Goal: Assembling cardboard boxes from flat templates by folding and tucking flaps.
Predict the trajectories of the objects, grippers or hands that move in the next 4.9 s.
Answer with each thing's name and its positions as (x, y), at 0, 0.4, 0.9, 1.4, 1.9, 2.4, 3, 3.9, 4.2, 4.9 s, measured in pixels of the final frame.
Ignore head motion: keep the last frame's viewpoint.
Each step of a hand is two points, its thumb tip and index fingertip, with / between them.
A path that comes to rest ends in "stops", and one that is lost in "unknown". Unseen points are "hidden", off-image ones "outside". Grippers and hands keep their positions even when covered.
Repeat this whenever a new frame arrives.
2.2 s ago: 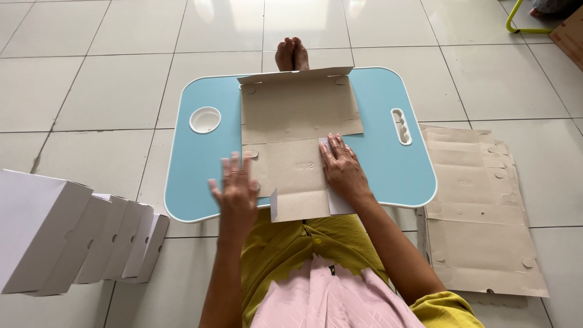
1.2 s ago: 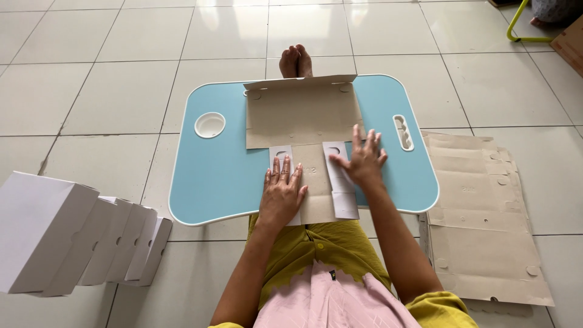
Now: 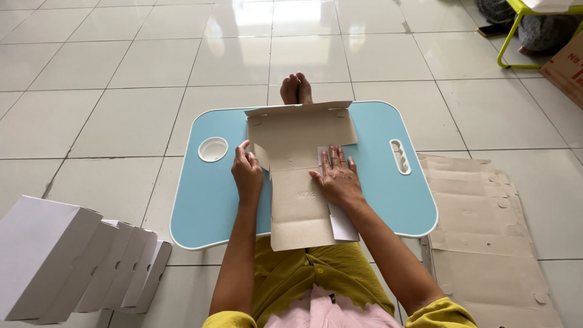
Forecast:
cardboard box template: (298, 169) (304, 164) (310, 169) (300, 171) (300, 174) (304, 172) (308, 173) stops
left hand: (250, 155)/(248, 139) (280, 154)/(284, 151) (281, 160)/(285, 157) (270, 157)/(273, 144) (263, 132)/(258, 120) (259, 123)/(246, 113) (273, 133)/(275, 125) (284, 134)/(282, 114) (288, 129)/(281, 114) (259, 239)/(242, 202)
right hand: (310, 172)/(324, 152) (309, 167)/(322, 147) (349, 118)/(347, 111) (305, 145)/(318, 127) (307, 148)/(318, 131) (310, 146)/(319, 129) (317, 131)/(321, 132) (315, 125)/(323, 110) (313, 124)/(323, 111) (392, 239)/(389, 194)

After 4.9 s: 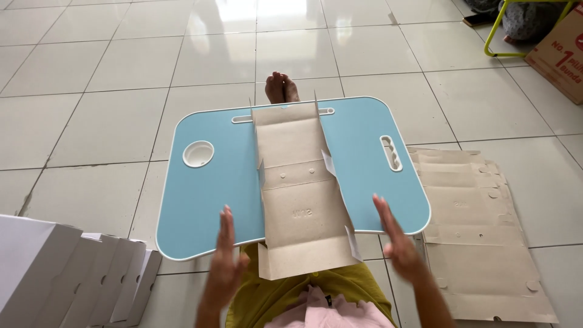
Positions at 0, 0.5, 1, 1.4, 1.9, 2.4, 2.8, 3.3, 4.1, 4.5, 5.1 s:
left hand: (247, 255)/(228, 215) (281, 268)/(286, 232) (285, 262)/(288, 245) (264, 245)/(263, 229) (254, 243)/(257, 221) (338, 256)/(335, 237) (341, 244)/(342, 223) (328, 238)/(329, 216) (334, 240)/(336, 217) (334, 243)/(343, 210) (252, 221)/(249, 196)
right hand: (386, 249)/(382, 201) (332, 260)/(338, 231) (344, 254)/(341, 233) (344, 238)/(345, 226) (345, 227)/(344, 217) (341, 225)/(340, 211) (347, 230)/(346, 213) (342, 227)/(342, 208) (343, 223)/(341, 219) (342, 225)/(335, 220) (350, 223)/(346, 215)

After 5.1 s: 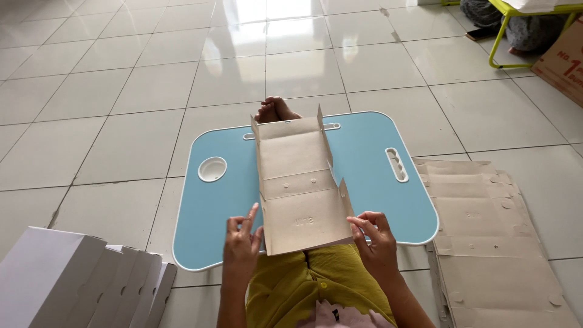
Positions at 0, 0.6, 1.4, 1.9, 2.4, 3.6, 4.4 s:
cardboard box template: (300, 187) (309, 183) (309, 185) (309, 182) (310, 180) (299, 182) (303, 182)
left hand: (258, 229)/(254, 205) (275, 241)/(277, 223) (286, 242)/(278, 227) (282, 239)/(271, 224) (276, 235)/(279, 236) (334, 171)/(335, 171) (331, 190)/(338, 180)
right hand: (352, 228)/(348, 220) (288, 255)/(279, 234) (297, 248)/(290, 233) (297, 250)/(289, 233) (290, 252)/(283, 231) (352, 192)/(354, 176) (351, 187)/(354, 172)

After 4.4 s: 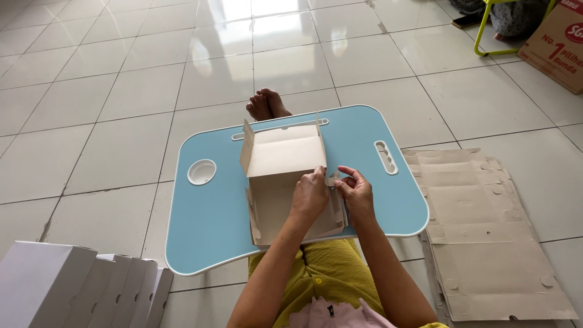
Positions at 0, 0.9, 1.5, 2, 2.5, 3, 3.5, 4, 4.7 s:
cardboard box template: (289, 180) (291, 180) (292, 179) (293, 180) (300, 177) stops
left hand: (317, 187)/(323, 177) (335, 185)/(330, 186) (336, 189)/(334, 190) (229, 200)/(229, 190) (261, 198)/(250, 190) (258, 212)/(248, 190) (269, 201)/(266, 200) (270, 203)/(257, 191) (262, 201)/(253, 190)
right hand: (335, 183)/(338, 167) (336, 178)/(341, 170) (334, 179)/(332, 178) (339, 167)/(337, 159) (259, 187)/(256, 172) (283, 201)/(268, 185) (286, 204)/(272, 190) (282, 203)/(272, 191) (274, 213)/(268, 205)

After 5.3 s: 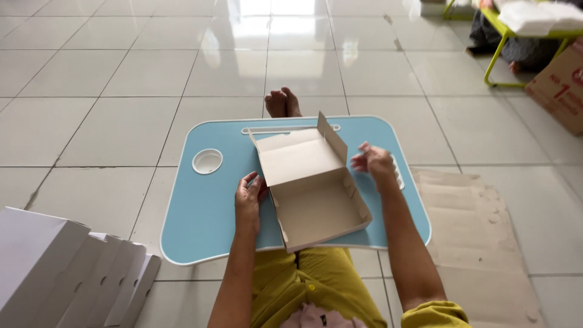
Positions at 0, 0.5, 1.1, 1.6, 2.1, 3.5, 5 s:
cardboard box template: (309, 182) (312, 182) (311, 187) (311, 200) (300, 206) (311, 202) (306, 201)
left hand: (258, 178)/(256, 172) (278, 167)/(276, 164) (272, 179)/(273, 178) (370, 244)/(376, 217) (363, 216)/(372, 201) (355, 218)/(358, 213) (352, 218)/(356, 210)
right hand: (364, 144)/(357, 152) (342, 157)/(339, 154) (344, 180)/(365, 147) (347, 224)/(373, 189) (357, 228)/(370, 198) (362, 221)/(367, 215) (355, 224)/(361, 215)

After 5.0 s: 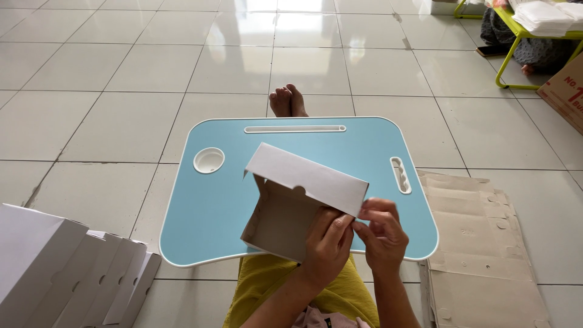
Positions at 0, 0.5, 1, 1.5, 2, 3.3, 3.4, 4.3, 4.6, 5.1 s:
cardboard box template: (302, 202) (321, 204) (336, 211) (345, 217) (351, 203) (347, 200) (347, 201) (352, 200) (350, 201) (336, 197)
left hand: (349, 221)/(354, 213) (283, 200)/(252, 179) (317, 207)/(292, 172) (306, 219)/(317, 209) (305, 216)/(299, 210) (311, 211)/(308, 211) (307, 210)/(304, 211) (315, 218)/(306, 210) (321, 221)/(306, 218) (297, 203)/(282, 174)
right hand: (352, 227)/(359, 218) (377, 204)/(384, 195) (323, 245)/(340, 212) (345, 206)/(350, 218) (325, 209)/(326, 212) (318, 224)/(323, 217) (320, 224)/(324, 216) (327, 213)/(328, 209) (315, 211)/(313, 203) (350, 225)/(340, 218)

